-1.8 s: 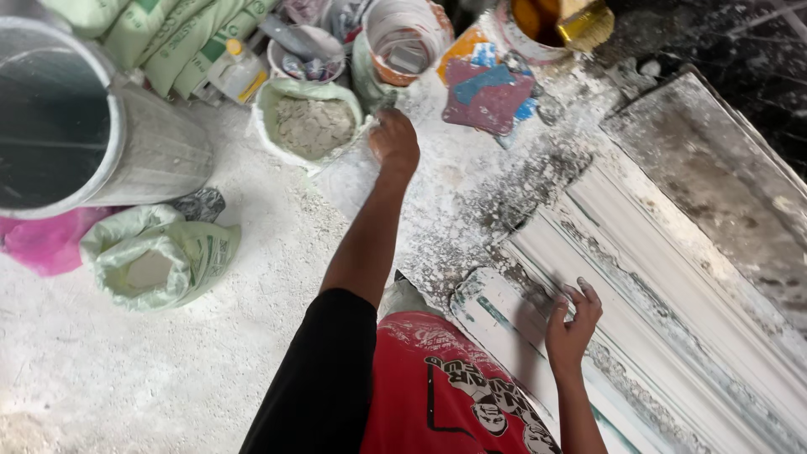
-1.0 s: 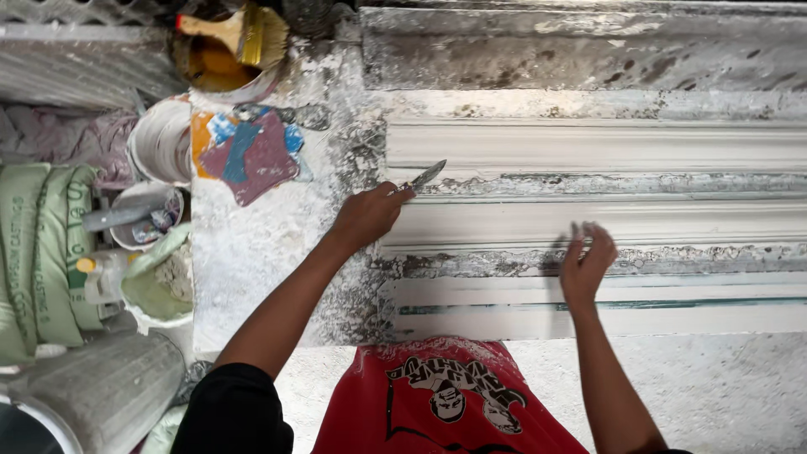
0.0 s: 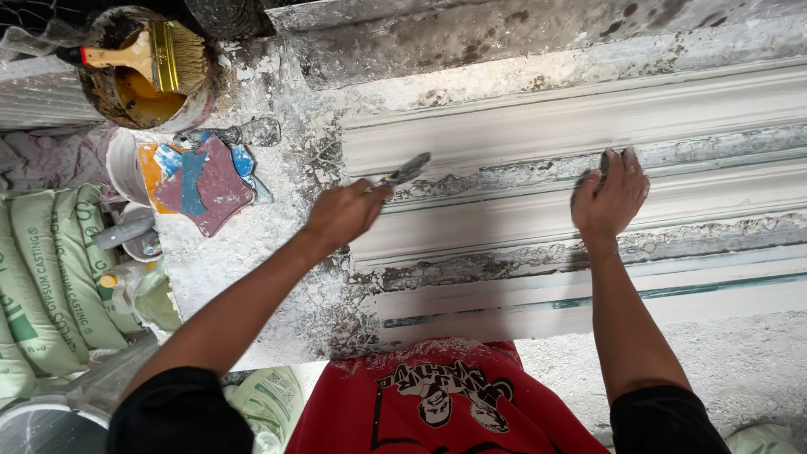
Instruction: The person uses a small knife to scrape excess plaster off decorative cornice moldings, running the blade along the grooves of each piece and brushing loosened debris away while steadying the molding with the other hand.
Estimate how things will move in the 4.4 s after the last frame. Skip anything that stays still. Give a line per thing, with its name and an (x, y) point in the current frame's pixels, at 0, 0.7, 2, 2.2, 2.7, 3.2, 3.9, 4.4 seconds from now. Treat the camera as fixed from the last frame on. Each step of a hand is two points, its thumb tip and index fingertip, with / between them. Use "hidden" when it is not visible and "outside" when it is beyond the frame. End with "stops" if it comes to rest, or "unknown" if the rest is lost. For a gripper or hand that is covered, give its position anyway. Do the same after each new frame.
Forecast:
small putty knife with purple handle: (397, 177) (426, 172) (437, 170) (467, 166) (476, 164) (496, 158) (590, 138) (602, 133)
left hand: (373, 202)/(384, 193) (400, 200)/(410, 186) (425, 195)/(433, 182) (436, 191)/(443, 179) (456, 187)/(463, 175) (481, 183)/(487, 173) (570, 163)/(571, 157) (579, 157)/(585, 143)
right hand: (594, 171)/(610, 151) (591, 172)/(608, 151) (588, 177)/(606, 156) (590, 177)/(607, 155) (595, 175)/(613, 154) (599, 170)/(619, 149) (596, 173)/(614, 159) outside

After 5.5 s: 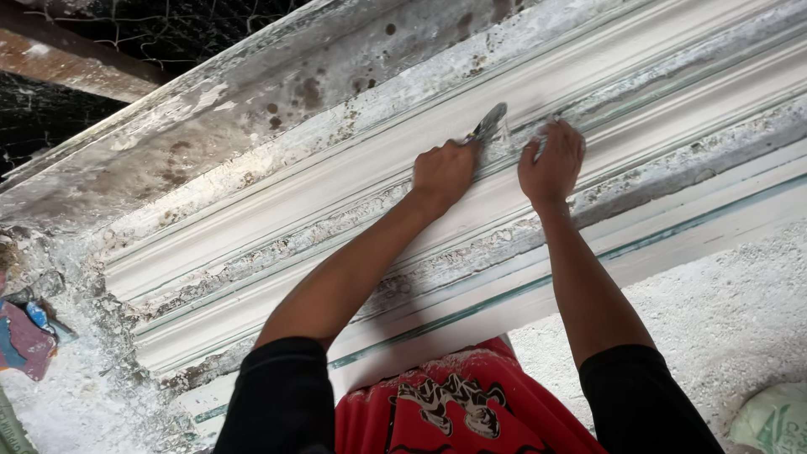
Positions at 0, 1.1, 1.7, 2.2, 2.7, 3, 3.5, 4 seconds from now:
small putty knife with purple handle: (480, 131) (607, 68) (705, 13) (694, 15) (731, 1) outside outside outside
left hand: (463, 158)/(474, 150) (591, 98)/(591, 90) (689, 50)/(684, 44) (682, 45)/(679, 32) (716, 26)/(715, 19) outside outside outside
right hand: (533, 130)/(545, 111) (736, 30)/outside (743, 18)/outside outside outside outside outside outside

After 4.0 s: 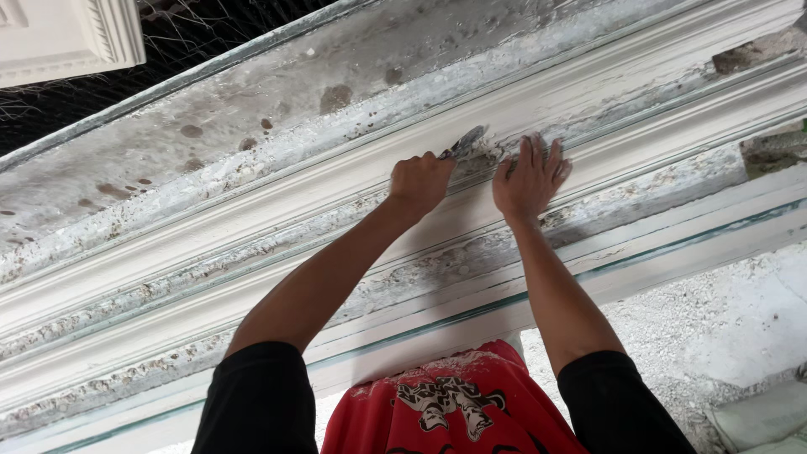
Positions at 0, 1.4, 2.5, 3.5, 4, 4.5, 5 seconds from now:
small putty knife with purple handle: (456, 149) (465, 154) (431, 281) (497, 282) (465, 232) (500, 146) (487, 159)
left hand: (441, 175)/(445, 170) (448, 180)/(453, 169) (447, 298)/(413, 289) (516, 303)/(493, 295) (472, 255)/(458, 246) (486, 177)/(491, 163) (490, 177)/(492, 164)
right hand: (506, 151)/(527, 127) (663, 93)/(688, 62) (510, 186)/(501, 173) (543, 168)/(545, 167) (661, 110)/(668, 86) (715, 78)/(732, 50) (712, 88)/(726, 62)

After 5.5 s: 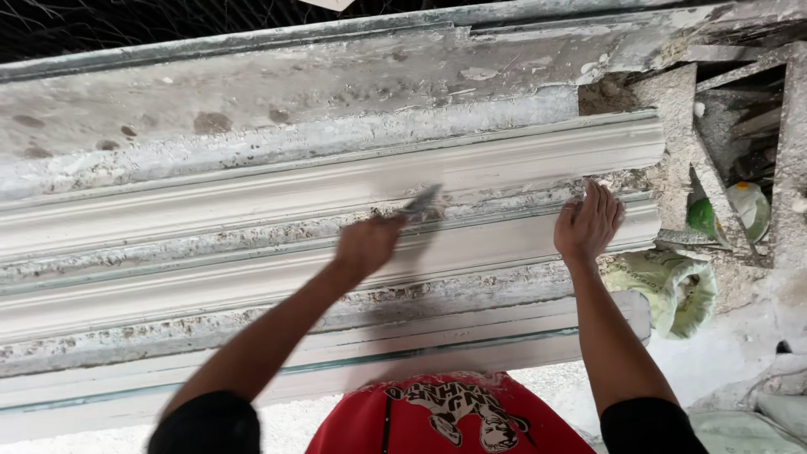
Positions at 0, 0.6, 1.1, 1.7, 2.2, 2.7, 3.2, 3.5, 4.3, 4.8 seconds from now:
small putty knife with purple handle: (415, 206) (440, 203) (445, 201) (505, 193) (497, 188) (507, 182) (537, 182) (558, 181) (597, 182) (601, 181)
left hand: (390, 229)/(399, 217) (424, 221)/(433, 212) (442, 224)/(449, 211) (476, 213)/(485, 203) (491, 209)/(496, 198) (493, 205)/(499, 194) (510, 207)/(515, 196) (529, 200)/(535, 193) (574, 207)/(580, 194) (596, 204)/(599, 191)
right hand: (573, 199)/(589, 177) (575, 198)/(589, 177) (574, 198)/(591, 177) (571, 198)/(594, 176) (569, 194)/(594, 174) (631, 169)/(657, 151) (618, 177)/(641, 162) (616, 178)/(640, 162) (621, 182)/(640, 162) (622, 185)/(640, 165)

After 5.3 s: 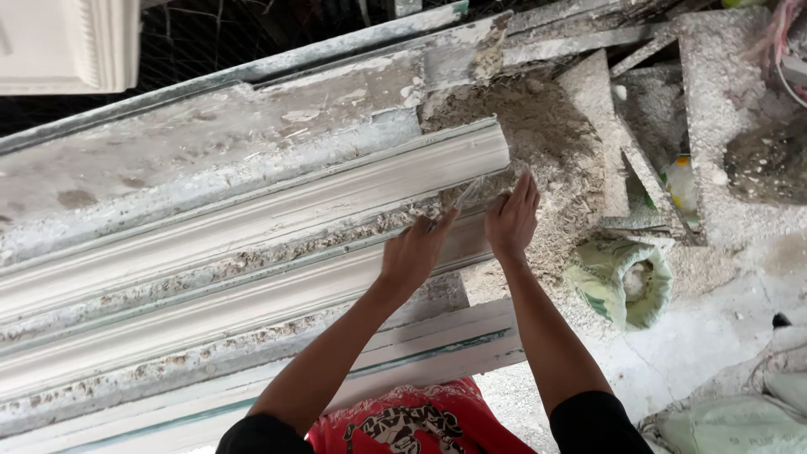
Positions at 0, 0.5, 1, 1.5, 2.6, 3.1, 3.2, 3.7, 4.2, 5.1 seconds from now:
small putty knife with purple handle: (454, 206) (341, 323) (220, 412) outside outside outside outside outside outside outside
left hand: (433, 236)/(448, 212) (344, 346)/(327, 324) (231, 436)/(217, 420) outside outside outside outside outside outside outside
right hand: (508, 192)/(529, 167) (500, 177)/(518, 151) (330, 301)/(331, 289) (136, 449)/(144, 440) outside outside outside outside outside outside

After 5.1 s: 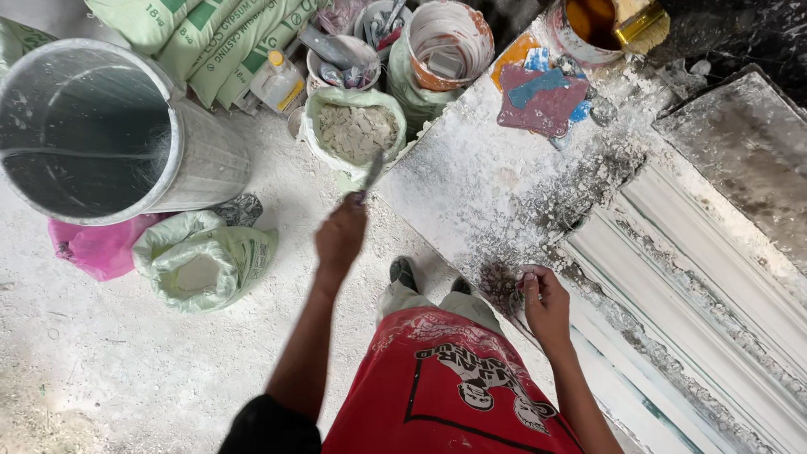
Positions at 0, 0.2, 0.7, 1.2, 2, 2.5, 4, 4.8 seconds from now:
small putty knife with purple handle: (367, 184) (353, 190) (458, 94) (501, 236) (664, 309) (624, 252) (633, 260) (672, 295)
left hand: (364, 205)/(351, 192) (344, 203)/(342, 193) (453, 115)/(453, 86) (500, 259)/(496, 245) (655, 314)/(668, 294) (593, 255)/(589, 253) (619, 243)/(637, 253) (662, 278)/(670, 285)
right hand: (529, 277)/(523, 274) (533, 281)/(528, 277) (556, 307)/(555, 299) (549, 321)/(542, 316) (676, 335)/(673, 313) (638, 266)/(629, 247) (693, 431)/(707, 440) (681, 429)/(700, 438)

